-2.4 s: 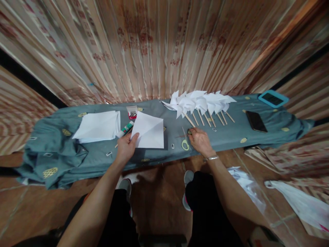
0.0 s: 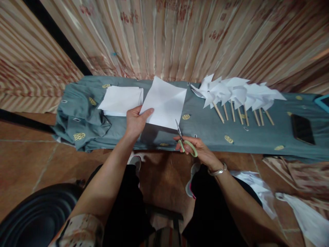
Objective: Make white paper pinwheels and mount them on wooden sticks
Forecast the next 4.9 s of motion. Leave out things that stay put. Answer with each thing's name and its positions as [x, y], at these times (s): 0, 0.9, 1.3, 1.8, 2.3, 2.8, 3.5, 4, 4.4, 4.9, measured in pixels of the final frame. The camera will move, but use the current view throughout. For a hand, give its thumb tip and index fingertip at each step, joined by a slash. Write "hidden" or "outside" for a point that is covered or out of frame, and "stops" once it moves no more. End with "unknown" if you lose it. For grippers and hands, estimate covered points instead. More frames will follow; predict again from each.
square white paper sheet: [164, 104] [168, 106] [167, 107] [167, 107] [169, 109] [171, 111] [173, 113] [175, 115] stops
left hand: [154, 110]/[152, 110] [157, 111]/[154, 112] [156, 112]/[155, 111] [156, 111]/[154, 112] [159, 113]/[156, 113] [160, 114]/[158, 113] [162, 116]/[160, 116] [164, 118]/[162, 116] stops
right hand: [183, 147]/[173, 140] [183, 148]/[174, 141] [180, 149]/[173, 142] [179, 149]/[173, 143] [179, 149]/[173, 143] [180, 149]/[174, 143] [179, 149]/[174, 144] [178, 149]/[178, 148] [178, 149]/[178, 147] [179, 148]/[183, 149]

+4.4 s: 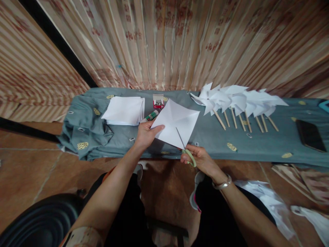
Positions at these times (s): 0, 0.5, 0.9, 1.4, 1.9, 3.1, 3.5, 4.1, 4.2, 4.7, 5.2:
square white paper sheet: [175, 123] [176, 124] [177, 125] [177, 125] [165, 115] [190, 118] [174, 115] [155, 104] [153, 103] [161, 105] [163, 106]
green-handled scissors: [186, 149] [186, 149] [186, 149] [186, 149] [196, 156] [213, 131] [193, 128] [177, 140] stops
left hand: [165, 127]/[163, 125] [166, 127]/[163, 127] [166, 128]/[164, 127] [166, 128]/[164, 127] [157, 121]/[154, 121] [174, 125]/[176, 123] [185, 126]/[179, 122] [163, 116]/[156, 109] [162, 115]/[154, 109] [167, 118]/[158, 109] [169, 120]/[160, 111]
right hand: [179, 158]/[180, 156] [180, 158]/[185, 158] [179, 158]/[185, 158] [179, 158]/[182, 157] [198, 167]/[190, 161] [203, 129]/[207, 124] [185, 129]/[189, 123] [169, 145]/[169, 142] [168, 148]/[168, 147] stops

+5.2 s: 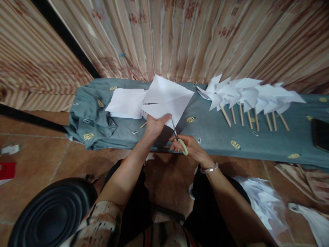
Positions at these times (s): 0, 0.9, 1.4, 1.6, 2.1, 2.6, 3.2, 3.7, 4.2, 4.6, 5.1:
square white paper sheet: [167, 99] [167, 100] [166, 100] [165, 100] [164, 101] [164, 100] [164, 101] [164, 101] [171, 104] [171, 103] [174, 106]
left hand: [172, 115]/[164, 104] [170, 114]/[163, 105] [170, 113]/[162, 104] [170, 113]/[162, 104] [168, 111]/[162, 105] [167, 110]/[163, 106] [167, 114]/[162, 105] [167, 114]/[163, 107] [171, 117]/[169, 113] [171, 118]/[168, 113] [173, 120]/[170, 116]

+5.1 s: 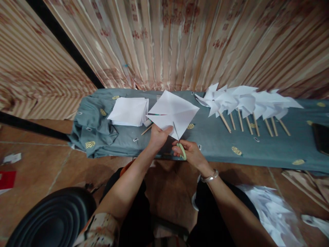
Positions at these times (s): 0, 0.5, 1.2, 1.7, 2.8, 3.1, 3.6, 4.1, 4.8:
square white paper sheet: [173, 114] [174, 115] [175, 116] [175, 117] [162, 112] [178, 125] [185, 137] [179, 121] [164, 110]
green-handled scissors: [179, 142] [180, 142] [181, 141] [181, 141] [194, 151] [217, 130] [210, 132] [206, 128] [184, 147]
left hand: [173, 127]/[170, 123] [174, 127]/[171, 124] [175, 129]/[172, 125] [177, 129]/[173, 127] [165, 125]/[161, 119] [173, 138]/[171, 132] [178, 143]/[177, 140] [185, 135]/[180, 126] [168, 124]/[159, 112]
right hand: [171, 149]/[172, 147] [171, 148]/[172, 146] [172, 146]/[173, 148] [172, 146]/[175, 150] [191, 154]/[187, 155] [209, 132]/[205, 132] [199, 137]/[200, 133] [193, 129]/[196, 128] [180, 150]/[176, 155]

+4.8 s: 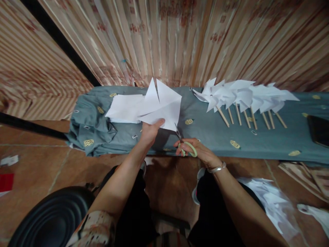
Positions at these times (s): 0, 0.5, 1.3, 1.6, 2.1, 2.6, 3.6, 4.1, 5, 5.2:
square white paper sheet: [162, 106] [164, 106] [163, 107] [163, 107] [162, 107] [164, 109] [168, 113] [168, 113] stops
left hand: [166, 119]/[157, 108] [169, 121]/[159, 109] [167, 121]/[157, 109] [167, 121]/[158, 109] [167, 121]/[157, 109] [168, 123]/[161, 112] [171, 125]/[164, 116] [171, 126]/[165, 118] stops

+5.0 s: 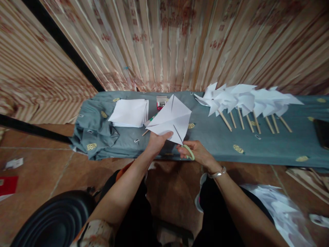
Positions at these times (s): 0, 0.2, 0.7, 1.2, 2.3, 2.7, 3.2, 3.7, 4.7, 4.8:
right hand: [176, 151]/[179, 154] [176, 152]/[180, 154] [176, 151]/[179, 153] [178, 151]/[183, 154] [182, 147]/[178, 154] [182, 149]/[179, 156] [179, 150]/[182, 157] [178, 150]/[181, 157] [177, 149]/[181, 158] [178, 152]/[181, 160]

